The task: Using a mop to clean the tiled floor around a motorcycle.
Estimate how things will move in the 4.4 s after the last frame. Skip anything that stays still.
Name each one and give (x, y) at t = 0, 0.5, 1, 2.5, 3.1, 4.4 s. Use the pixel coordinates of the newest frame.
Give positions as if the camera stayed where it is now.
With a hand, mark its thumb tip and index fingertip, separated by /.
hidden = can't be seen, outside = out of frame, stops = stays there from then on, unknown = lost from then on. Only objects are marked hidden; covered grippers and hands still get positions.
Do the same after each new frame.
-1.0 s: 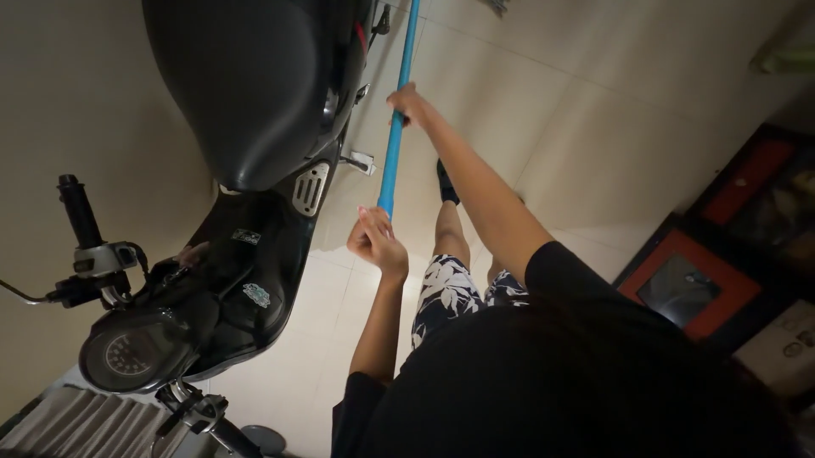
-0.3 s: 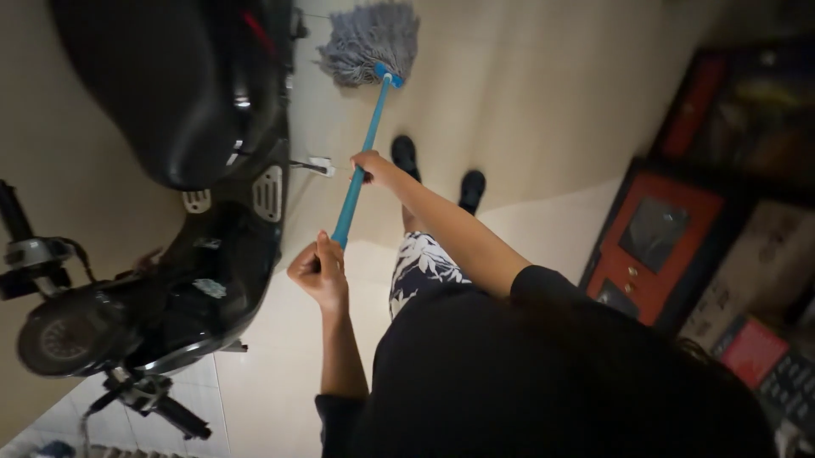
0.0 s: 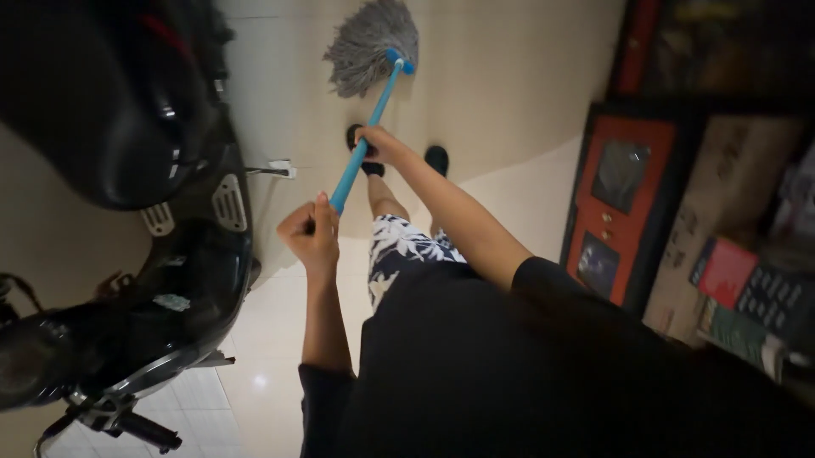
blue-handled mop with gray head: (379, 109) (514, 97) (510, 99) (321, 110) (527, 90) (257, 163)
left hand: (323, 195)/(322, 232) (483, 128)/(455, 152) (466, 112)/(452, 137) (215, 204)/(221, 226) (475, 124)/(447, 138) (203, 264)/(223, 292)
right hand: (354, 139)/(357, 140) (473, 99)/(476, 105) (483, 98)/(485, 104) (300, 137)/(303, 140) (489, 98)/(488, 102) (259, 198)/(265, 199)

